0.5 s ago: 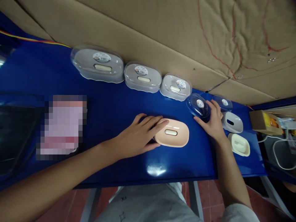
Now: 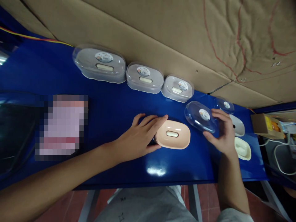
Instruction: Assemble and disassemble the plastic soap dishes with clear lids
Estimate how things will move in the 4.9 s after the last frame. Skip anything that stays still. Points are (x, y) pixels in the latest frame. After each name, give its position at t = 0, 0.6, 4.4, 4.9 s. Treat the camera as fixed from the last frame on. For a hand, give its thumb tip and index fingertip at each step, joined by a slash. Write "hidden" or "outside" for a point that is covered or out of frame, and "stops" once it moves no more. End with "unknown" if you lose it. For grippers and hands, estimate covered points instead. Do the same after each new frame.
clear lid with sticker: (202, 117) (173, 133) stops
left hand: (159, 143)/(168, 117) (161, 142)/(168, 114) (163, 147)/(166, 116) (163, 147)/(166, 116)
right hand: (201, 131)/(211, 114) (177, 149)/(180, 132) unknown

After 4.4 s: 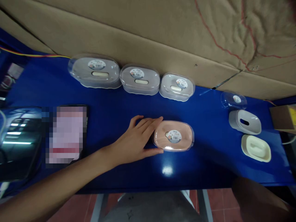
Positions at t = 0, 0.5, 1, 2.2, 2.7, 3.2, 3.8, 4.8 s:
peach slotted soap dish insert: (173, 136) (173, 136) (172, 139) (203, 96) (208, 97) stops
clear lid with sticker: (174, 136) (173, 136) (172, 138) (204, 95) (209, 94) stops
grey slotted soap dish insert: (245, 122) (245, 122) (245, 122) (245, 122) (245, 122) (245, 122) (245, 122) (235, 119)
cream soap dish base: (256, 148) (256, 148) (256, 148) (256, 148) (252, 147) (206, 140) (170, 137) (170, 137)
left hand: (164, 151)/(164, 119) (164, 151)/(164, 119) (160, 149)/(167, 125) (155, 141)/(167, 129) (156, 141)/(168, 129) (157, 142)/(167, 128) (158, 147)/(167, 132) (158, 148)/(166, 132)

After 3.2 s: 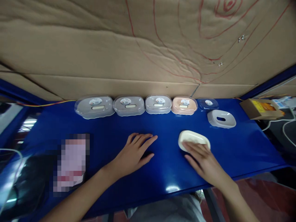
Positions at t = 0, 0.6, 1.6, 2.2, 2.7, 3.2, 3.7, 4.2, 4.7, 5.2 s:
grey slotted soap dish insert: (222, 119) (222, 119) (214, 118) (201, 122) (166, 145) (163, 146) (163, 144) (164, 149) stops
cream soap dish base: (194, 141) (163, 147) (164, 147) (163, 147) (150, 154) (164, 146) (163, 144) (165, 149) stops
left hand: (151, 153)/(157, 138) (153, 158)/(157, 142) (153, 158)/(157, 142) (154, 159)/(157, 137) (156, 167)/(154, 133) (155, 162)/(156, 135) (155, 159)/(157, 135) (155, 165)/(158, 138) stops
right hand: (188, 158)/(181, 144) (228, 107)/(225, 107) (215, 130)/(217, 112) (205, 132)/(206, 114) (176, 157)/(172, 134) (172, 158)/(167, 135) (172, 155)/(167, 134) (173, 163)/(166, 137) (172, 163)/(164, 139) (199, 121)/(197, 109)

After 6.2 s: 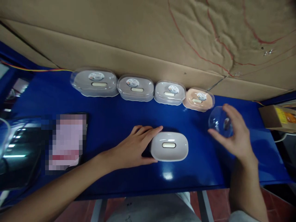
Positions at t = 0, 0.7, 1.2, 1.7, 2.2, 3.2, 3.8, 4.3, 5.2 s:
grey slotted soap dish insert: (169, 146) (168, 151) (168, 151) (168, 151) (169, 146) (226, 109) (229, 104) (247, 107) (250, 108)
clear lid with sticker: (221, 122) (168, 149) (169, 150) (169, 150) (169, 144) (227, 107) (230, 101) (249, 105) (252, 106)
clear lid with sticker: (95, 80) (95, 80) (95, 80) (95, 80) (95, 80) (95, 80) (115, 84) (138, 96) (170, 140)
grey slotted soap dish insert: (97, 84) (97, 84) (97, 84) (97, 84) (97, 84) (97, 84) (116, 89) (138, 99) (169, 142)
left hand: (155, 160)/(163, 127) (160, 164)/(165, 132) (161, 164)/(166, 134) (160, 164)/(166, 134) (158, 159)/(163, 130) (134, 117)/(137, 99) (123, 99)/(118, 80) (138, 106)/(134, 90) (161, 156)/(165, 127)
right hand: (206, 130)/(220, 108) (166, 167)/(160, 148) (166, 167)/(159, 147) (164, 167)/(157, 147) (172, 167)/(168, 137) (229, 118)/(236, 107) (232, 112)/(243, 101) (241, 111)/(254, 106) (174, 157)/(172, 133)

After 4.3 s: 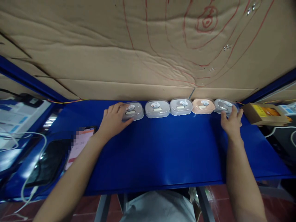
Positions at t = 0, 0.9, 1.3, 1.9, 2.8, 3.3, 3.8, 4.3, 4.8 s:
clear lid with sticker: (131, 110) (155, 140) (167, 124) (126, 125) (127, 110) stops
grey slotted soap dish insert: (131, 112) (155, 142) (152, 155) (151, 180) (152, 147) (154, 145) (155, 145) (155, 130) (121, 131)
cream soap dish base: hidden hidden (152, 155) (150, 177) (154, 146) (156, 145) (155, 157) (130, 154) (121, 159)
left hand: (132, 118)/(129, 107) (151, 157)/(152, 131) (145, 173)/(156, 141) (141, 197)/(160, 166) (151, 161)/(153, 135) (151, 159)/(151, 130) (151, 160)/(151, 130) (120, 165)/(128, 152) (117, 173)/(123, 163)
right hand: (221, 112)/(232, 106) (161, 156)/(157, 134) (170, 137)/(171, 120) (131, 135)/(129, 121) (154, 161)/(150, 135) (153, 158)/(153, 140) (156, 157)/(156, 140) (154, 143)/(153, 129) (120, 147)/(119, 129)

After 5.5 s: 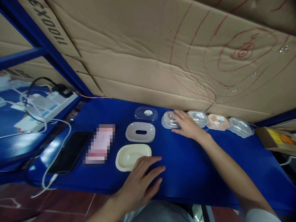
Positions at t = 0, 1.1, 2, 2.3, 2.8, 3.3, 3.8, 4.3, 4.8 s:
grey slotted soap dish insert: (172, 121) (177, 177) (177, 182) (177, 184) (192, 159) (172, 137) (170, 136) stops
cream soap dish base: hidden (175, 175) (176, 178) (176, 179) (175, 172) (174, 168) (171, 164) (170, 159) (172, 159)
grey soap dish with clear lid: (198, 118) (198, 118) (198, 118) (198, 118) (198, 118) (198, 118) (198, 118) (195, 126) (202, 131)
left hand: (155, 177)/(165, 168) (170, 197)/(172, 165) (171, 194)/(173, 164) (168, 193)/(174, 169) (165, 186)/(174, 170) (164, 184)/(172, 177) (167, 182)/(175, 176) (164, 176)/(175, 169) (186, 190)/(189, 173)
right hand: (172, 130)/(169, 114) (170, 128)/(169, 117) (177, 205)/(175, 178) (176, 205)/(175, 178) (189, 173)/(190, 154) (172, 148)/(170, 133) (189, 128)/(188, 116) (194, 135)/(196, 121) (202, 143)/(204, 125)

